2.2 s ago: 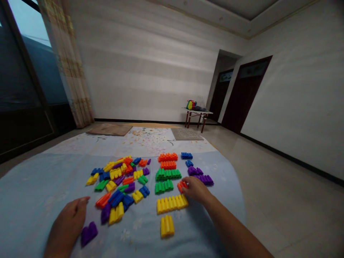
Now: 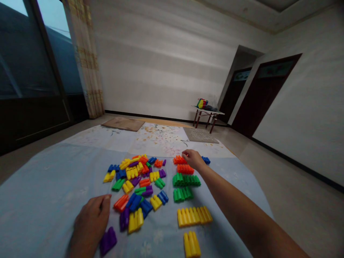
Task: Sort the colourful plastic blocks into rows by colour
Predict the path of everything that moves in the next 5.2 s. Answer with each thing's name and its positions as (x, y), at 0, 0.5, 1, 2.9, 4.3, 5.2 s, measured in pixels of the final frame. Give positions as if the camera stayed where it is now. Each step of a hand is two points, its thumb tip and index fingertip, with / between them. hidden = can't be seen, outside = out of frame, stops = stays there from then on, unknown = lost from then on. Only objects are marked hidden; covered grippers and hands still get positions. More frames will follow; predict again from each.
blue block: (133, 201) (135, 205) (139, 201) (212, 170) stops
narrow green block: (140, 190) (140, 190) (140, 190) (140, 190) (134, 192) (131, 197)
small purple block: (148, 191) (148, 191) (148, 191) (148, 191) (142, 192) (143, 202)
left hand: (108, 199)/(110, 198) (109, 203)/(111, 201) (109, 202)/(111, 200) (108, 199)/(107, 199) (113, 200)/(113, 190) (121, 203)/(126, 194)
right hand: (183, 156)/(181, 156) (139, 209)/(129, 200) (143, 194)/(144, 196) (212, 160)/(209, 160) (143, 195)/(139, 194) (145, 196)/(147, 194)

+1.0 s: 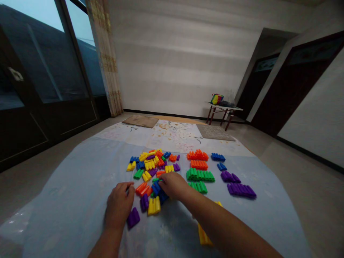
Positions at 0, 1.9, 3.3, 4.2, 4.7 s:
blue block: (156, 188) (227, 166) stops
narrow green block: (157, 178) (157, 178) (152, 180) (150, 183) (148, 185)
small purple block: (164, 180) (164, 180) (159, 180) (160, 189) (159, 184)
left hand: (132, 185)/(133, 184) (131, 183)/(130, 184) (135, 184)/(134, 176) (142, 187)/(145, 180) (135, 184)/(137, 176)
right hand: (160, 182)/(161, 184) (227, 157)/(224, 156) (160, 183)/(156, 182) (162, 184)/(163, 183) (163, 186)/(159, 183)

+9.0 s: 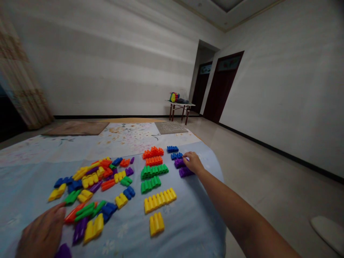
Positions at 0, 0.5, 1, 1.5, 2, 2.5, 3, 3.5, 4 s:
small green block: (91, 211) (91, 211) (87, 215) (110, 201) (125, 223) (128, 214) (155, 168) (152, 169) (150, 169)
right hand: (183, 159)/(181, 158) (141, 182)/(137, 181) (87, 221)/(81, 216) (111, 200)/(109, 203) (123, 217)/(127, 217) (129, 222)/(126, 210) (155, 169)/(158, 167) (152, 166)/(154, 168) (125, 208)/(116, 201)

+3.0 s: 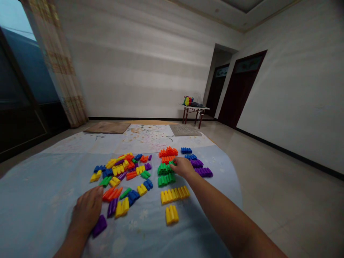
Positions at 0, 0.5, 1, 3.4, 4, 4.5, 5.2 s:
small blue block: (148, 184) (148, 184) hidden (187, 178) (192, 154) (183, 146) (184, 149)
small yellow block: (142, 189) (142, 189) (142, 190) (138, 201) stops
right hand: (171, 165)/(174, 164) (168, 162)/(170, 165) (146, 194)/(139, 188) (187, 174)/(187, 169) (190, 158)/(190, 151) (182, 148)/(184, 146) (156, 163)/(154, 161)

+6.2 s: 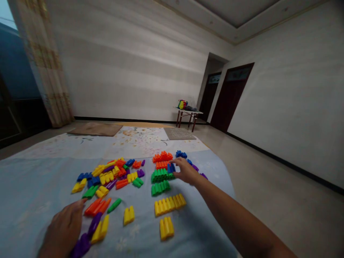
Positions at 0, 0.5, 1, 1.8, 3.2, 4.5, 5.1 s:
blue block: (171, 168) (185, 157) stops
small yellow block: (129, 215) (129, 215) (129, 215) (129, 215) (131, 219) (161, 205) (161, 207)
right hand: (175, 174)/(169, 163) (188, 161)/(182, 156) (187, 163)/(180, 158) (135, 193)/(129, 187) (130, 228)/(130, 216) (162, 215)/(157, 198) (162, 215)/(156, 198)

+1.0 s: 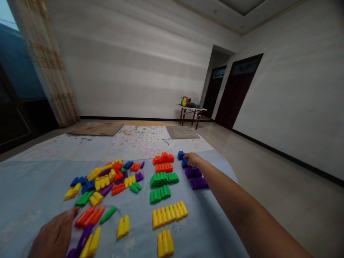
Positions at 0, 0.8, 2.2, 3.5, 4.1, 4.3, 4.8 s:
small yellow block: (123, 226) (123, 226) (126, 231) (160, 214) (160, 216) stops
left hand: (69, 222)/(81, 210) (73, 220)/(83, 212) (58, 230)/(66, 222) (59, 229)/(64, 222) (56, 233)/(65, 224) stops
right hand: (190, 164)/(183, 159) (132, 200)/(126, 192) (124, 243)/(125, 227) (161, 227)/(156, 206) (161, 227)/(155, 206) (156, 226)/(152, 205) (93, 249)/(98, 225)

